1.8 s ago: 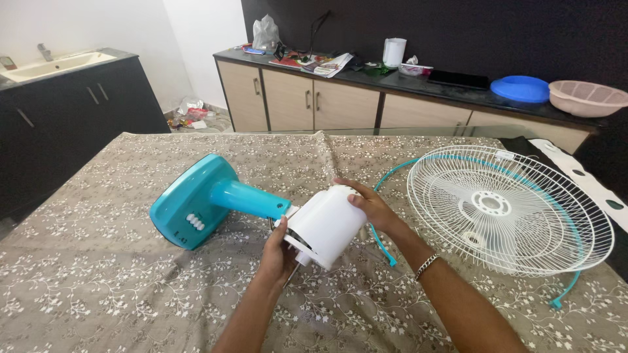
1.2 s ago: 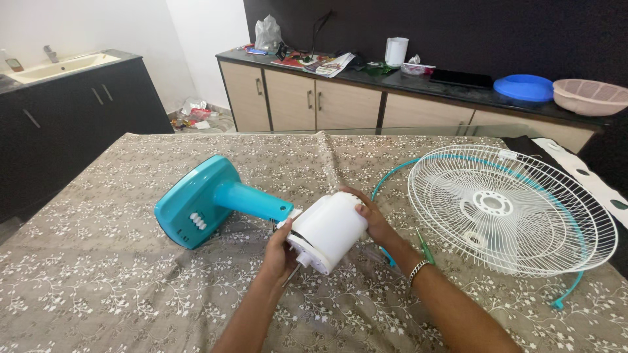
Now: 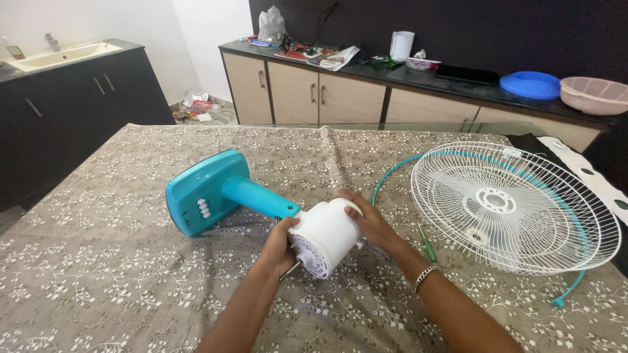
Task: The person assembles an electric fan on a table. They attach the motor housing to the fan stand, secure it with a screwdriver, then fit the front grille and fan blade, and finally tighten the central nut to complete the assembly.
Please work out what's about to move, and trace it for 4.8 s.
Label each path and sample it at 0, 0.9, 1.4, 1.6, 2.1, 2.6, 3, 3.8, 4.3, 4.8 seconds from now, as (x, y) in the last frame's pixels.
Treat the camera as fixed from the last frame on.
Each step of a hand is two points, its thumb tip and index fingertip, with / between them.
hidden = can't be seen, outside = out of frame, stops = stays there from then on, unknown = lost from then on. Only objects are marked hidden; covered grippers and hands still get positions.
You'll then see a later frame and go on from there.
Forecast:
white fan motor housing: (326, 236) (337, 223) (345, 233) (342, 234) (345, 233) (343, 234) (342, 230) (337, 208) (340, 196) (342, 187)
teal fan stand: (220, 192) (215, 200) (222, 200) (219, 201) (224, 200) (225, 196) (211, 209) (196, 204) (185, 207) (177, 213)
left hand: (296, 219)/(310, 220) (302, 221)/(308, 221) (312, 222)/(304, 231) (315, 197)/(309, 194) (331, 204)/(324, 202) (329, 203)/(328, 201) (315, 237)/(318, 203) (287, 218)/(283, 188) (280, 216)/(276, 189) (277, 217)/(273, 186)
right hand: (345, 207)/(338, 193) (351, 254)/(356, 196) (355, 251)/(361, 200) (352, 255)/(359, 202) (341, 256)/(367, 204) (333, 249)/(364, 215) (335, 251)/(361, 214) (339, 231)/(370, 192) (348, 207)/(371, 181) (348, 196)/(370, 168)

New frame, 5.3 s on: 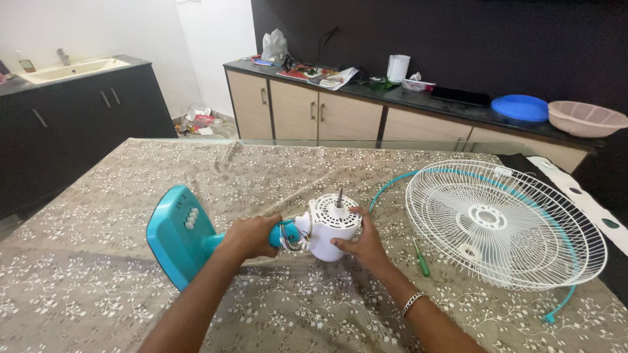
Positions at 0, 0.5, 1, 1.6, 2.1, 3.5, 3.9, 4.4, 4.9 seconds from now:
left hand: (273, 254)/(277, 225) (264, 259)/(271, 229) (307, 251)/(310, 201) (303, 234)/(310, 208) (303, 223)/(311, 215) (319, 251)/(318, 228) (318, 261)/(315, 228) stops
right hand: (332, 241)/(349, 210) (320, 247)/(339, 210) (318, 259)/(352, 210) (320, 260)/(353, 215) (321, 261)/(354, 219) (322, 259)/(356, 215) (336, 261)/(356, 214) (370, 246)/(379, 240) (378, 243)/(381, 238)

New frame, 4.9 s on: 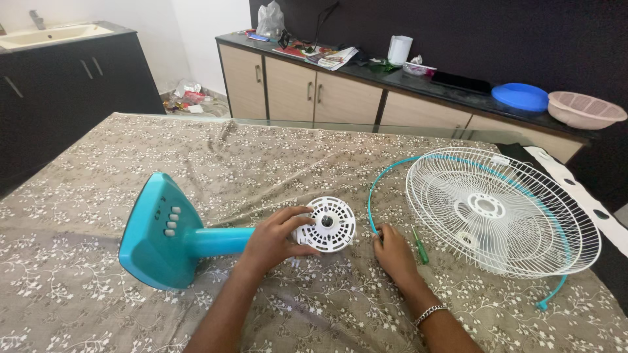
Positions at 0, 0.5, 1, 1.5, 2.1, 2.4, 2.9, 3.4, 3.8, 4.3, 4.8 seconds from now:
white fan motor housing: (327, 226) (326, 223) (326, 222) (328, 229) (331, 227) (332, 226) (332, 221) (335, 226) (333, 229) (332, 210) (332, 225)
teal fan stand: (177, 236) (176, 235) (177, 235) (176, 236) (179, 241) (180, 242) (181, 237) (181, 240) (176, 267) (182, 264) (182, 249)
green-handled screwdriver: (421, 248) (421, 248) (418, 245) (414, 238) (401, 202) (379, 212) (371, 210) (366, 213) (363, 215) (365, 191) (377, 200)
left hand: (318, 257)/(313, 223) (316, 252)/(314, 220) (317, 251)/(311, 221) (322, 265)/(316, 198) (324, 259)/(322, 199) (325, 258)/(324, 198) (329, 260)/(320, 193) (331, 260)/(323, 192) (334, 265)/(328, 216) (324, 251)/(329, 215) (327, 250)/(322, 195)
right hand: (375, 235)/(378, 230) (374, 233)/(379, 226) (410, 251)/(417, 243) (411, 241)/(415, 233) (410, 203)/(404, 199) (366, 214)/(367, 216) (345, 235)/(362, 207) (372, 219)/(340, 224) (354, 205)/(324, 211) (358, 187)/(346, 190) (369, 195)/(364, 196)

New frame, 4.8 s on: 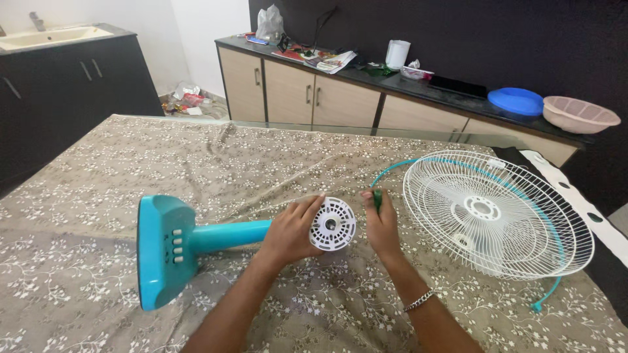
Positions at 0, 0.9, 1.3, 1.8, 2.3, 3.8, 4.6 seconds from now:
teal fan stand: (182, 246) (186, 243) (185, 232) stops
green-handled screwdriver: (377, 199) (328, 223) (328, 228) (328, 225) (333, 235) (374, 210) (341, 237)
left hand: (326, 249)/(322, 193) (330, 242)/(314, 189) (328, 242)/(313, 189) (327, 240)/(311, 190) (325, 231)/(313, 191) (326, 245)/(314, 188) (326, 246)/(309, 199)
right hand: (368, 194)/(363, 195) (329, 230)/(325, 215) (325, 223)/(318, 210) (318, 224)/(316, 211) (322, 227)/(321, 217) (358, 214)/(354, 209) (329, 236)/(329, 227)

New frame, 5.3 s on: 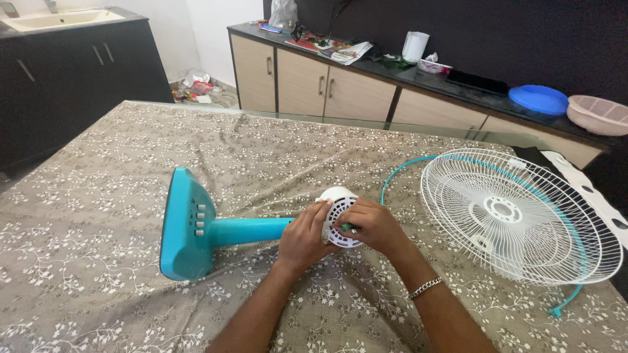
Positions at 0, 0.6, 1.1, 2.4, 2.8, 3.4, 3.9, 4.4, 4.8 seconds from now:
green-handled screwdriver: (347, 227) (344, 225) (346, 222) (379, 203) (359, 217) (357, 216) (353, 217) (353, 216) (347, 219)
right hand: (336, 231)/(342, 225) (339, 232)/(340, 221) (339, 230)/(338, 217) (366, 209)/(361, 201) (353, 225)/(354, 212) (344, 220)/(352, 212) (337, 219)/(346, 212) (338, 220)/(347, 212) (334, 225)/(341, 211)

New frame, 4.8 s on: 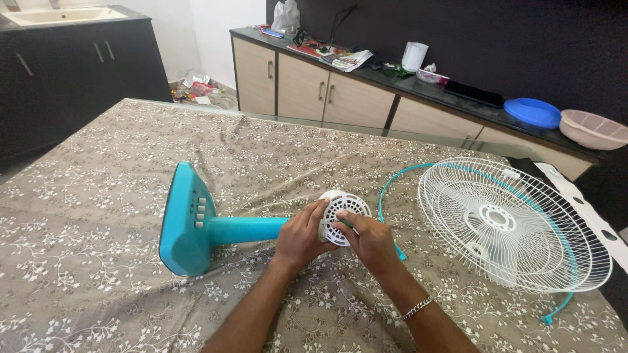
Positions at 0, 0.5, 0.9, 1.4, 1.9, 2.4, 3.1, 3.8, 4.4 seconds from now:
green-handled screwdriver: (348, 222) (352, 227) (355, 222) hidden hidden hidden hidden hidden (397, 181)
right hand: (335, 227)/(343, 214) (336, 238)/(328, 227) (334, 237)/(332, 225) (344, 232)/(335, 220) (339, 227)/(334, 219) (336, 234)/(334, 224) (335, 222)/(330, 206) (330, 231)/(329, 211) (391, 184)/(381, 186)

